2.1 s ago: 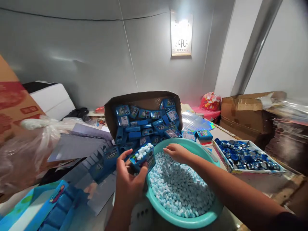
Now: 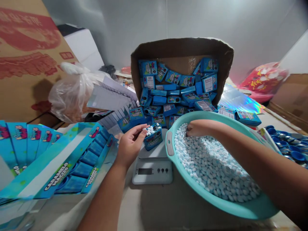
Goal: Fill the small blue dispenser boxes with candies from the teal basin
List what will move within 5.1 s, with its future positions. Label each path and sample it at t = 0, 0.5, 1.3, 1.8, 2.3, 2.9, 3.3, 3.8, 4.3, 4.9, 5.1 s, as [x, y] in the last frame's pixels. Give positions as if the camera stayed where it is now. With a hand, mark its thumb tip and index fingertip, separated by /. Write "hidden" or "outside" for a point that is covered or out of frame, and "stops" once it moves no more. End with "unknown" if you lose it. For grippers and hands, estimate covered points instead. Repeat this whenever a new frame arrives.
blue dispenser box: [153, 137] [152, 137] [136, 129] [129, 129] [128, 131] [135, 131] [138, 132] [142, 134] [139, 132] [148, 136] [150, 137]
left hand: [148, 130]/[148, 125] [152, 137]/[150, 126] [135, 129]/[130, 119] [128, 128]/[122, 118] [126, 128]/[122, 119] [133, 130]/[129, 121] [137, 131]/[133, 122] [141, 134]/[138, 123] [139, 132]/[137, 121] [147, 135]/[145, 125] [149, 136]/[149, 127]
right hand: [188, 133]/[190, 135] [189, 133]/[190, 135] [172, 191]/[168, 189] [165, 184]/[164, 182] [166, 183]/[166, 182] [167, 180]/[166, 183] [165, 176]/[166, 178] [160, 137]/[161, 139] [160, 139]/[161, 139] [168, 139]/[172, 138] [168, 140]/[171, 139]

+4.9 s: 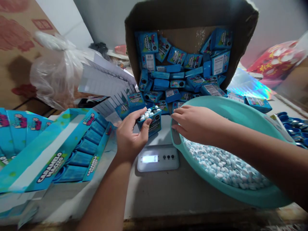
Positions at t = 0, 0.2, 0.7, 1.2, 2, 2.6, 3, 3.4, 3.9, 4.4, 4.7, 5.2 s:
left hand: [150, 121]/[147, 110] [153, 122]/[152, 113] [146, 119]/[150, 115] [144, 118]/[148, 116] [135, 116]/[136, 114] [135, 120]/[136, 122] [147, 126]/[146, 111] [149, 127]/[148, 114] [149, 126]/[144, 111] [149, 124]/[145, 113] [148, 124]/[148, 116] [145, 121]/[146, 118]
right hand: [174, 126]/[177, 125] [174, 127]/[176, 126] [174, 127]/[177, 126] [175, 128]/[177, 126] [175, 127]/[177, 127] [174, 125]/[179, 126] [160, 121]/[152, 113] [162, 120]/[160, 124] [192, 120]/[191, 125] [191, 115]/[191, 118] [189, 113]/[191, 116] [191, 116]/[195, 119]

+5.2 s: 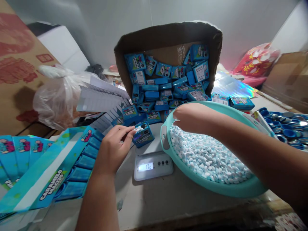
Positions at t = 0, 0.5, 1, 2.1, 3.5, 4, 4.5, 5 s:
left hand: [135, 132]/[137, 129] [133, 130]/[134, 130] [134, 131]/[134, 130] [130, 128]/[129, 123] [138, 131]/[140, 129] [139, 131]/[140, 128] [138, 131]/[138, 127] [159, 137]/[161, 133]
right hand: [177, 122]/[182, 124] [177, 125]/[181, 125] [176, 131]/[181, 130] [179, 132]/[184, 130] [179, 121]/[183, 119] [180, 119]/[185, 118] stops

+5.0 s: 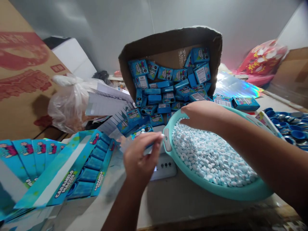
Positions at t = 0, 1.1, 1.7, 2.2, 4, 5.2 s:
blue dispenser box: [143, 133] [143, 133] [143, 133] [143, 133] [143, 133] [158, 132]
left hand: [161, 140]/[163, 136] [113, 126]/[112, 124] [145, 132]/[145, 124] [145, 136]/[147, 134] [108, 127]/[107, 120] [157, 140]/[164, 129]
right hand: [183, 121]/[187, 118] [182, 126]/[185, 122] [184, 127]/[185, 124] [183, 130]/[182, 125] [183, 132]/[180, 126] [184, 131]/[182, 124]

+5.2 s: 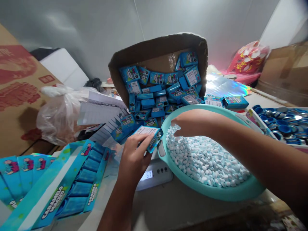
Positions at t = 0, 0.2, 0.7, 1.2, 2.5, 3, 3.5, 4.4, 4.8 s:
blue dispenser box: [149, 138] [141, 136] [142, 144] [142, 144] [59, 143] [65, 144] [69, 146] [70, 138] [73, 137]
left hand: [150, 146]/[156, 135] [145, 141]/[137, 130] [122, 132]/[120, 128] [114, 133]/[115, 127] [59, 134]/[52, 131] [75, 140]/[71, 134] [88, 147]/[74, 138] [92, 143]/[82, 152] [133, 120]/[127, 121]
right hand: [177, 134]/[175, 127] [177, 134]/[176, 128] [177, 145]/[173, 136] [180, 147]/[178, 142] unknown

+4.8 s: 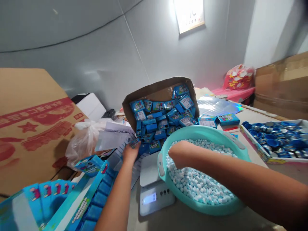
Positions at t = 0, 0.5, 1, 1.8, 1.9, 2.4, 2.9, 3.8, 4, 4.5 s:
blue dispenser box: [135, 142] [130, 139] [146, 140] [177, 142] [179, 143] [185, 148] [183, 148] [184, 148] [182, 147] [185, 147]
handful of white and blue candies: hidden hidden hidden [195, 149] [201, 147] [200, 130] [196, 133] [187, 136] [188, 138] [189, 130]
right hand: [176, 167]/[174, 162] [190, 153]/[185, 145] unknown

